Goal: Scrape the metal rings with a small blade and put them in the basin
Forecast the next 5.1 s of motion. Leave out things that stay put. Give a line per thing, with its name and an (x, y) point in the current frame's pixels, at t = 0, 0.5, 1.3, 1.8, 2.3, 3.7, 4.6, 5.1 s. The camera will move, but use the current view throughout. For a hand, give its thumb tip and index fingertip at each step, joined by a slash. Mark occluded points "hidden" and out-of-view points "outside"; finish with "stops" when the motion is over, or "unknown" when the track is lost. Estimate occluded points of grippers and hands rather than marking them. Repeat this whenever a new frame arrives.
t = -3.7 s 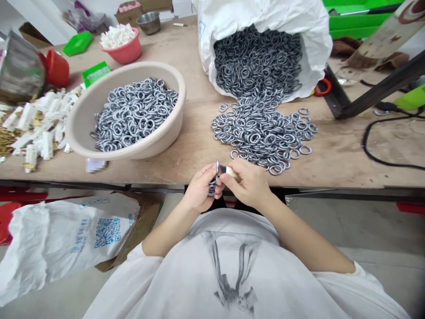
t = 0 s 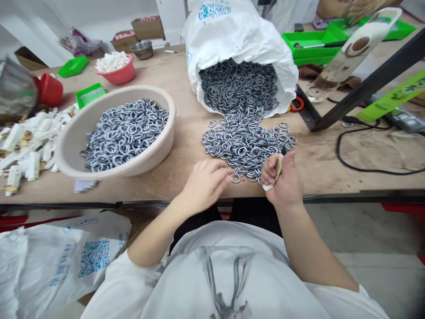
small blade with cream handle: (279, 165) (244, 178) (233, 180) (220, 190) (229, 170) (221, 189) (235, 175) (223, 182)
metal ring: (236, 178) (230, 177) (219, 188) (213, 183) (215, 187) hidden hidden hidden
left hand: (228, 186)/(237, 182) (225, 177)/(224, 180) (221, 181)/(218, 197) (213, 174)/(211, 194) (216, 180)/(211, 198) (212, 176)/(211, 192) (210, 179)/(211, 180) (219, 182)/(216, 197)
right hand: (294, 150)/(272, 168) (235, 178)/(232, 177) (218, 187)/(216, 182) (216, 191)/(226, 199) (226, 173)/(234, 187) (215, 190)/(229, 198) (222, 175)/(226, 182) (213, 186)/(214, 185)

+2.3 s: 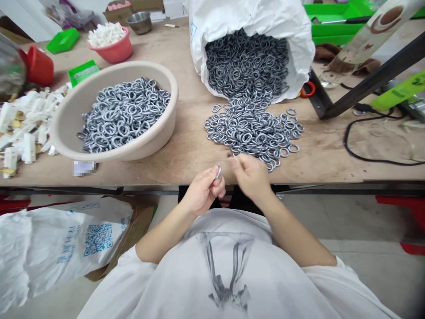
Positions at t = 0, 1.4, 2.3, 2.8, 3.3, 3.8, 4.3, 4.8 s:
small blade with cream handle: (233, 156) (225, 174) (239, 160) (227, 166) (223, 174) (224, 165) (239, 152) (243, 154)
metal ring: hidden hidden (225, 166) (219, 169) (216, 168) (218, 174) hidden hidden
left hand: (220, 165)/(214, 183) (217, 159)/(214, 177) (213, 164)/(214, 165) (224, 166)/(219, 182) (218, 162)/(210, 182) (224, 170)/(213, 189) (210, 165)/(212, 165) (220, 159)/(219, 161)
right hand: (230, 158)/(237, 174) (219, 174)/(232, 184) (226, 160)/(229, 168) (218, 170)/(217, 170) (218, 175)/(227, 184) (224, 166)/(232, 179) (236, 155)/(239, 153) (230, 153)/(230, 160)

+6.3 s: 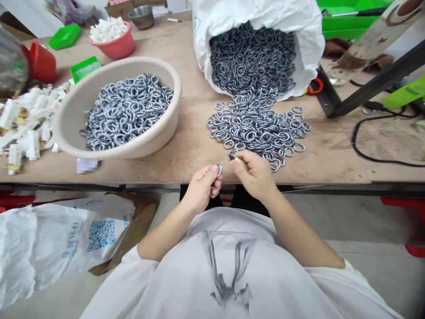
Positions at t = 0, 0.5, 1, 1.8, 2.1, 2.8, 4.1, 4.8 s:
small blade with cream handle: (234, 158) (233, 156) (236, 161) (226, 177) (243, 150) (233, 166) (241, 151) (224, 171)
bunch of metal rings: hidden (203, 178) (214, 181) (213, 186) (212, 189) (215, 181) (202, 176) (212, 182)
metal ring: (218, 170) (209, 166) hidden hidden hidden hidden hidden hidden
metal ring: hidden hidden hidden hidden hidden hidden (231, 153) (218, 166)
left hand: (224, 168)/(219, 180) (212, 164)/(215, 160) (220, 160)/(218, 175) (221, 163)/(216, 176) (220, 165)/(215, 181) (218, 160)/(217, 173) (208, 164)/(205, 166) (220, 159)/(215, 174)
right hand: (230, 161)/(233, 166) (235, 157)/(234, 159) (224, 162)/(228, 166) (215, 180)/(229, 190) (231, 153)/(235, 166) (218, 165)/(224, 171) (233, 152)/(233, 157) (220, 174)/(228, 183)

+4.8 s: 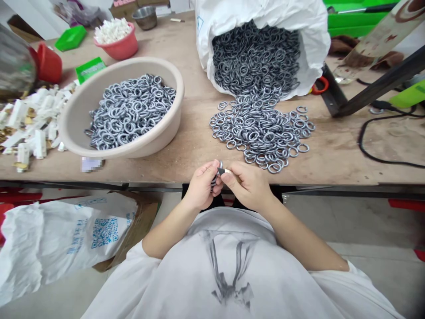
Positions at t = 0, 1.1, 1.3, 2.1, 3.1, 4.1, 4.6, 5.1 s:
small blade with cream handle: (226, 171) (238, 151) (236, 158) (227, 173) (276, 155) (307, 157) (305, 155) (310, 151)
bunch of metal rings: (214, 182) (212, 181) (219, 184) (215, 182) (135, 98) hidden hidden hidden
metal ring: hidden (227, 162) (224, 166) (220, 166) hidden hidden hidden hidden
left hand: (222, 159)/(217, 174) (221, 160)/(223, 169) (229, 165)/(228, 175) (225, 165)/(220, 177) (141, 97)/(146, 96) (255, 76)/(246, 66) (244, 107)/(244, 101) (229, 122)/(230, 123)
right hand: (222, 174)/(230, 183) (226, 151)/(226, 163) (223, 156)/(224, 167) (223, 171)/(230, 176) (263, 150)/(261, 159) (293, 151)/(293, 159) (291, 150)/(299, 165) (297, 146)/(299, 163)

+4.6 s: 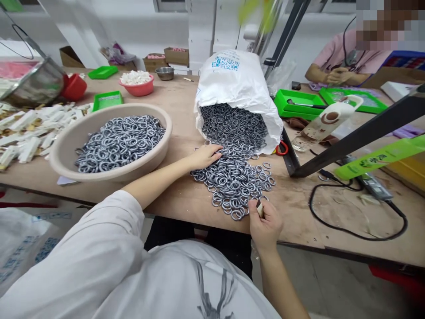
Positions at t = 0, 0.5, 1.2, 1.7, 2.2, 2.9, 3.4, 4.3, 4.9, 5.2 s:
small blade with cream handle: (260, 208) (264, 206) (216, 194) (204, 211) (197, 214) (205, 196) (196, 211) (199, 193) (185, 184) (188, 197)
metal ring: hidden hidden (204, 195) (196, 205) (190, 208) (176, 202) hidden hidden hidden hidden
metal ring: hidden hidden hidden hidden hidden hidden (186, 210) (176, 211) hidden hidden
left hand: (221, 155)/(224, 149) (205, 165)/(207, 165) (203, 194)/(210, 197) (195, 209)/(196, 216) (190, 201)/(187, 218) (178, 201)/(186, 195) (186, 204)/(184, 220) (178, 205)/(170, 228) (156, 194)/(152, 203) (178, 203)/(178, 213)
right hand: (250, 202)/(255, 217) (253, 199)/(256, 214) (205, 191)/(206, 192) (194, 214)/(195, 208) (191, 217)/(201, 228) (207, 200)/(207, 200) (179, 215)/(188, 203) (193, 194)/(202, 208) (183, 187)/(185, 189) (181, 197)/(186, 210)

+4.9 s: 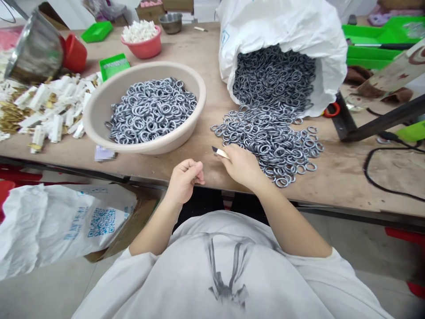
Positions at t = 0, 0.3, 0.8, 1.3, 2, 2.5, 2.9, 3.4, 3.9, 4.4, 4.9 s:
small blade with cream handle: (221, 153) (234, 165) (234, 172) (242, 154) (249, 155) (241, 168) (227, 176) (234, 158) (242, 158) (238, 171) (235, 169)
metal ring: hidden (226, 175) (221, 171) (229, 187) hidden hidden hidden hidden hidden hidden hidden
metal ring: hidden hidden hidden hidden (234, 160) (229, 167) (223, 168) (226, 178) hidden hidden hidden
bunch of metal rings: hidden hidden hidden hidden hidden hidden hidden hidden (209, 178) (223, 187) (224, 191)
metal ring: hidden hidden hidden hidden hidden hidden hidden hidden (231, 165) (226, 171) (228, 175)
left hand: (202, 162)/(196, 173) (227, 170)/(224, 182) (225, 165)/(220, 182) (231, 176)/(222, 194) (227, 161)/(222, 171) (231, 165)/(226, 178) (226, 164)/(219, 178) (231, 175)/(221, 186) (214, 167)/(217, 169) (230, 165)/(224, 178) (233, 168)/(226, 184)
right hand: (221, 156)/(221, 159) (228, 165)/(233, 178) (229, 173)/(230, 180) (238, 154)/(241, 168) (236, 156)/(235, 159) (228, 167)/(231, 166) (226, 177)/(233, 184) (234, 160)/(237, 172) (233, 160)/(234, 167) (226, 174)/(228, 167) (227, 171)/(225, 174)

